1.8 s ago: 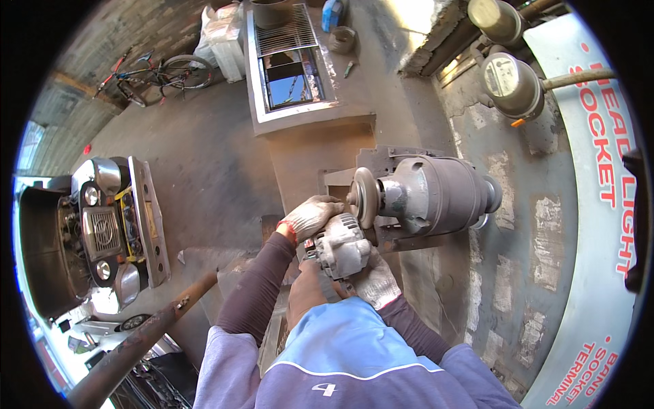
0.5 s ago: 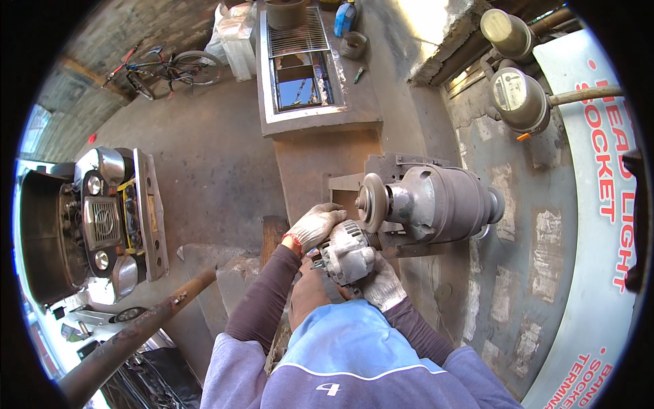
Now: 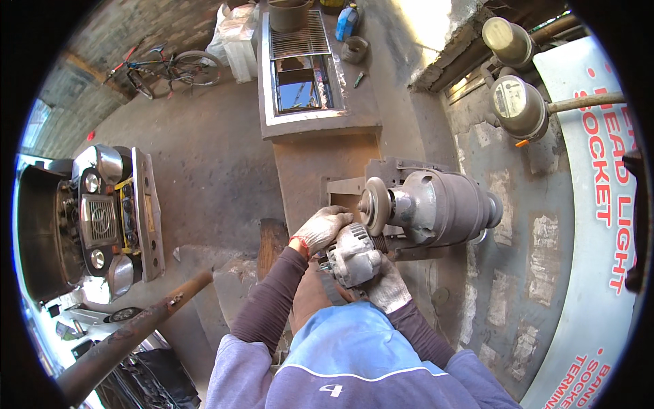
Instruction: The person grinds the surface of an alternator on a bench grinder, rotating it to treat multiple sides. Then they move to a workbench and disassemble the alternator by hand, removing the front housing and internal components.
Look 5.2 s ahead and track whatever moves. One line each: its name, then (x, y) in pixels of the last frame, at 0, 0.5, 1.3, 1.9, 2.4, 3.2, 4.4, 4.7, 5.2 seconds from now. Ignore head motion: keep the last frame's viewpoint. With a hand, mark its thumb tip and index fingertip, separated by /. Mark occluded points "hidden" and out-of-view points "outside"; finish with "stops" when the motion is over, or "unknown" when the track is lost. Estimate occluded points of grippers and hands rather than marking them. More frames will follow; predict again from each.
silver metal alternator: (353, 256) (356, 257) (361, 257) (361, 258) (361, 284) (368, 261) (364, 283) (363, 266) (365, 261)
left hand: (350, 216)/(350, 215) (350, 217)/(349, 214) (348, 222)/(348, 221) (347, 228)/(349, 233) (342, 251)/(344, 246) (347, 258)/(351, 247) (315, 251)/(333, 245) (336, 230)/(342, 236) (334, 217)/(338, 230)
right hand: (381, 250)/(359, 249) (383, 255)/(364, 249) (383, 252)/(367, 250) (384, 250)/(369, 252) (388, 292)/(372, 259) (384, 263)/(377, 249) (378, 318)/(377, 260) (370, 293)/(374, 255) (376, 272)/(372, 255)

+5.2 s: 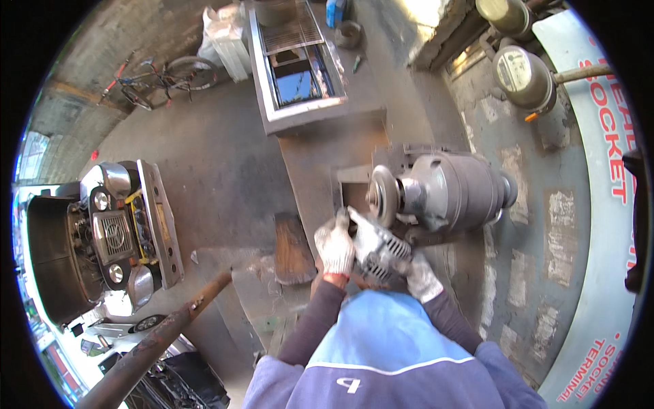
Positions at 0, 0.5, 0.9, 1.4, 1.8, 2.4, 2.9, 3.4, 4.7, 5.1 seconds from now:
silver metal alternator: (379, 252) (385, 255) (384, 253) (378, 251) (375, 250) (380, 260) (384, 267) (382, 260) (370, 271) (373, 286)
left hand: (343, 209)/(349, 222) (354, 212)/(362, 218) (353, 211)/(362, 217) (344, 208)/(354, 217) (346, 207)/(355, 217) (369, 257)/(365, 234) (369, 232)/(377, 235) (355, 221)/(366, 224) (356, 242)/(365, 241) (367, 237)/(372, 241)
right hand: (391, 263)/(386, 244) (398, 271)/(394, 244) (395, 266)/(390, 247) (386, 260)/(382, 246) (381, 257)/(379, 243) (381, 266)/(389, 258) (406, 283)/(390, 262) (409, 257)/(388, 245) (390, 291)/(402, 246) (390, 324)/(380, 270)

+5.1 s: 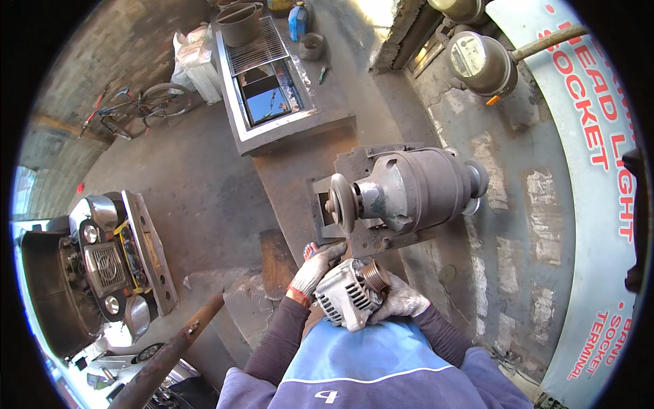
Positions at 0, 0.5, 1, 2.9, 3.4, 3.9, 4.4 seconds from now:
silver metal alternator: (349, 292) (347, 279) (347, 258) (360, 280) (361, 262) (352, 265) (361, 261)
left hand: (339, 245)/(344, 249) (324, 251)/(327, 258) (334, 238)/(330, 228) (337, 263)/(339, 246) (370, 275)/(347, 238) (358, 266)/(341, 244) (364, 252)/(357, 239)
right hand: (370, 328)/(354, 276) (354, 307)/(354, 262) (353, 262)/(361, 255) (383, 292)/(365, 265) (382, 272)/(364, 245) (368, 264)/(362, 252) (380, 248)/(371, 251)

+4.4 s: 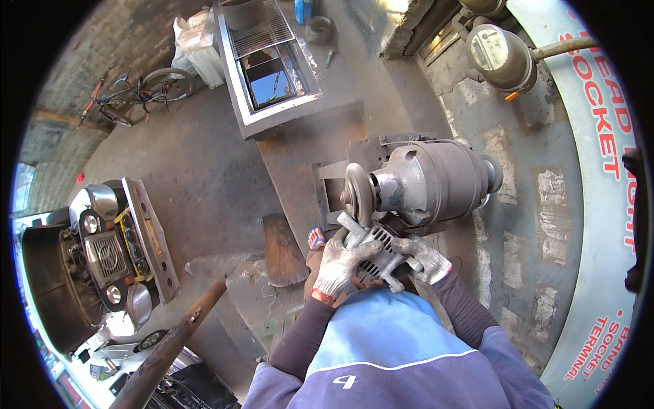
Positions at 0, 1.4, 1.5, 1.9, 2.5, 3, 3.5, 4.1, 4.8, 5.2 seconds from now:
silver metal alternator: (373, 254) (366, 258) (367, 259) (370, 253) (349, 241) (367, 248) (368, 246) (357, 243) (346, 243) (344, 249)
left hand: (377, 245)/(369, 230) (345, 248)/(344, 234) (344, 247)/(345, 232) (341, 232)/(348, 233) (311, 224)/(320, 224) (331, 219)/(334, 221) (334, 212)/(333, 218) (319, 216)/(326, 217) (310, 228)/(320, 225) (312, 233)/(319, 233)
right hand: (393, 241)/(382, 243) (396, 248)/(383, 250) (401, 244)/(386, 247) (403, 251)/(397, 241) (389, 228)/(377, 226) (402, 225)/(383, 224) (398, 223)/(376, 222) (389, 220)/(371, 219) (385, 223)/(373, 217) (384, 229)/(375, 228)

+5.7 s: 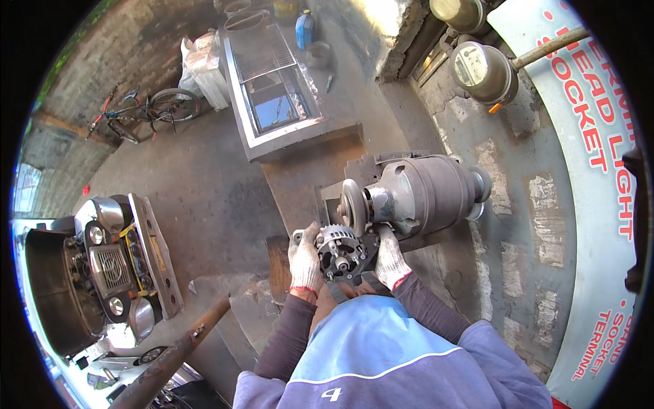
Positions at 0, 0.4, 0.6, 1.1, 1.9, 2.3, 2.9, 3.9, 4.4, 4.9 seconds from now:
silver metal alternator: (342, 252) (336, 261) (334, 270) (332, 257) (337, 279) (357, 283) (369, 282) (372, 270) (355, 262) (357, 262)
left hand: (313, 226)/(316, 231) (306, 244)/(311, 244) (301, 254)/(305, 251) (302, 234)/(306, 233) (303, 278)/(308, 274) (367, 307)/(342, 261) (372, 290)/(358, 260) (360, 271)/(360, 251) (342, 263)/(343, 244) (339, 250)/(349, 241)
right hand: (377, 226)/(365, 227) (383, 233)/(361, 240) (363, 262)/(353, 255) (360, 251)/(354, 244) (355, 274)/(347, 252) (367, 292)/(356, 253) (384, 282)/(378, 257) (393, 269)/(383, 247) (362, 262)/(356, 243) (361, 255)/(356, 242)

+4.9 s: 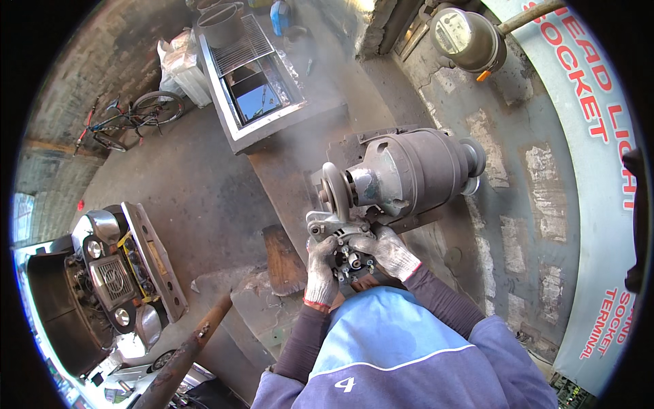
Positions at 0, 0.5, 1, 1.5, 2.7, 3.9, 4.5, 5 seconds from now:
silver metal alternator: (347, 248) (367, 259) (366, 264) (361, 269) (328, 256) (341, 265) (334, 244) (335, 252)
left hand: (327, 238)/(338, 227) (351, 242)/(356, 237) (356, 240)/(361, 240) (352, 252)/(357, 238) (285, 243)/(287, 250) (304, 247)/(316, 241) (287, 220)/(310, 218) (289, 234)/(307, 228)
right hand: (351, 241)/(345, 228) (374, 248)/(364, 243) (375, 247)/(366, 246) (390, 251)/(376, 245) (354, 231)/(338, 235) (364, 243)/(359, 230) (363, 240)/(361, 231) (356, 240)/(352, 232)

